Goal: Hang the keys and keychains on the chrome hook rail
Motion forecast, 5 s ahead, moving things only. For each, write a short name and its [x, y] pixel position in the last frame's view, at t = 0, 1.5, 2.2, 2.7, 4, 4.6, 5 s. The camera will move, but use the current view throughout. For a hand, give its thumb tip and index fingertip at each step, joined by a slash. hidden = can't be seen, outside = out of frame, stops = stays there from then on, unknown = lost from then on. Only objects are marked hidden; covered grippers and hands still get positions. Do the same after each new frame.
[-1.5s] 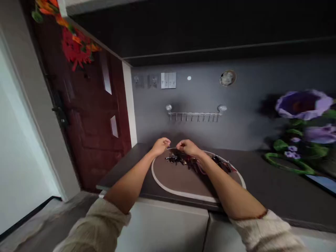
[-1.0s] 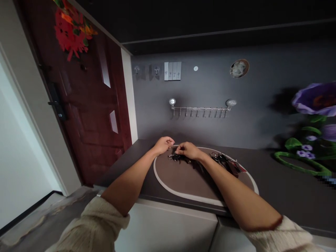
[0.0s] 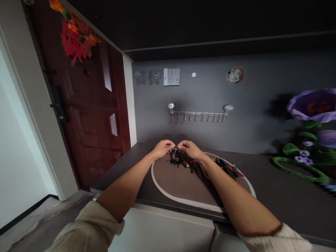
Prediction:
small silver key on ring: [174, 152] [173, 123] [171, 125] stops
bunch of silver keys: hidden hidden hidden [172, 161] [174, 158] [175, 151] [176, 148]
left hand: [176, 145]/[175, 147] [171, 135]/[171, 137] [169, 133]/[170, 134] [171, 138]/[172, 138] [175, 150]/[175, 152] [176, 141]/[175, 143] [177, 140]/[176, 141]
right hand: [178, 146]/[179, 148] [176, 121]/[174, 122] [175, 121]/[173, 122] [177, 129]/[176, 129] [179, 155]/[177, 155] [178, 146]/[177, 146] [179, 142]/[178, 144]

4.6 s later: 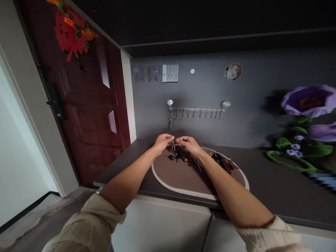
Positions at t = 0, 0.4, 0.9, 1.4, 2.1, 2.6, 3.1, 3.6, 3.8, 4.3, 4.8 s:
bunch of silver keys: [174, 146] [175, 143] [180, 124] [178, 121] stops
black-headed key with silver key: hidden [171, 157] [171, 157] [171, 157] [171, 157] [171, 157] [172, 157] [173, 156] [173, 152] [176, 150] [184, 136]
left hand: [175, 137]/[174, 139] [176, 136]/[175, 136] [172, 134]/[173, 135] [172, 135]/[173, 136] [172, 135]/[173, 136] [175, 140]/[175, 140] [170, 158]/[175, 154] [175, 153]/[175, 152] [176, 147]/[175, 146] [177, 144]/[177, 143] [184, 132]/[184, 132]
right hand: [177, 141]/[176, 141] [178, 138]/[177, 140] [183, 120]/[182, 121] [181, 117]/[178, 117] [180, 119]/[179, 120] [180, 127]/[179, 128] [177, 158]/[176, 158] [177, 158]/[175, 156] [177, 152]/[177, 152] [178, 145]/[179, 146] [188, 133]/[186, 135]

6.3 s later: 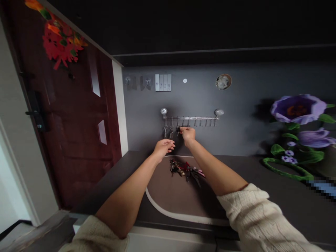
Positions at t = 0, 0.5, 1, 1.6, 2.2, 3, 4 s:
keychain with brown pendant: [176, 168] [176, 168] [176, 168] [176, 167] [178, 164] [180, 153] [176, 150]
left hand: [174, 143]/[174, 143] [174, 146]/[174, 145] [170, 160]/[173, 157] [173, 161]/[173, 161] [174, 163]/[176, 156] [178, 151]/[179, 150] [174, 146]/[174, 144]
right hand: [180, 127]/[179, 129] [183, 133]/[182, 133] [182, 162]/[181, 163] [177, 163]/[178, 166] [177, 157]/[178, 158] [184, 145]/[184, 146] [182, 150]/[179, 148]

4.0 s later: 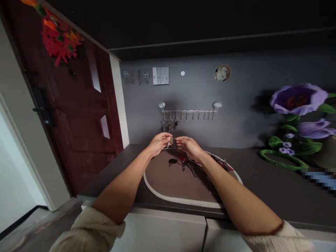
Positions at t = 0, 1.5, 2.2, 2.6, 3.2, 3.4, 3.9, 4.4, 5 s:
keychain with brown pendant: [173, 142] [181, 141] [187, 130] [182, 128] stops
left hand: [171, 138]/[172, 136] [175, 137]/[176, 136] [176, 140]/[178, 141] [175, 139]/[177, 141] [175, 139]/[176, 140] [174, 139]/[176, 140] [175, 142]/[175, 140] [171, 148]/[172, 147] [172, 153]/[174, 152]
right hand: [179, 142]/[176, 140] [181, 134]/[182, 134] [187, 119]/[187, 121] [184, 118]/[183, 119] [184, 120]/[183, 121] [184, 121]/[184, 122] [185, 125]/[185, 125] [176, 155]/[175, 154] [175, 156]/[176, 157]

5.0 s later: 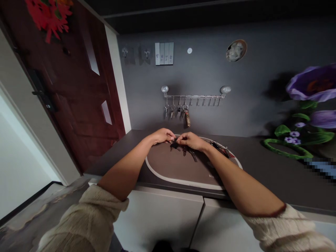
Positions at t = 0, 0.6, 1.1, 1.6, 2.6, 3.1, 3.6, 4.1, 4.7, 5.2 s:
round black key fob: [174, 144] [179, 137] [180, 131] [191, 123] [192, 109] stops
keys with red tag: [184, 149] [184, 149] [184, 149] [184, 149] [184, 149] [184, 149] [184, 149] [184, 149] [184, 143] [182, 137]
left hand: [175, 139]/[176, 139] [180, 132]/[179, 134] [179, 127]/[179, 128] [190, 119]/[189, 121] [185, 123]/[186, 124] [185, 123]/[186, 124] [184, 128]/[185, 126] [184, 141]/[187, 138] [183, 139]/[185, 138] [181, 133]/[180, 129]
right hand: [177, 142]/[178, 144] [181, 131]/[180, 132] [183, 128]/[182, 129] [193, 119]/[192, 121] [195, 103]/[193, 107] [195, 108]/[193, 110] [195, 118]/[194, 118] [189, 142]/[187, 142] stops

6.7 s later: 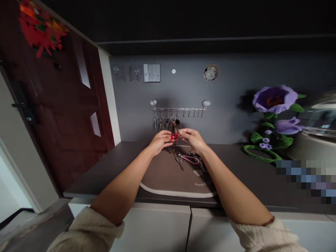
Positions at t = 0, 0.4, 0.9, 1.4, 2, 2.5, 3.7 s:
keys with red tag: [174, 137] [176, 137] [177, 135] [187, 124] [183, 124] stops
left hand: [172, 140]/[171, 134] [173, 133]/[175, 132] [179, 132]/[178, 131] [176, 130]/[175, 131] [176, 133]/[176, 134] [177, 133]/[176, 134] [178, 145]/[178, 144]
right hand: [180, 132]/[179, 132] [180, 131]/[178, 131] [182, 128]/[181, 129] [188, 118]/[188, 120] [187, 115]/[187, 117] [186, 117]/[187, 118] [183, 140]/[184, 140]

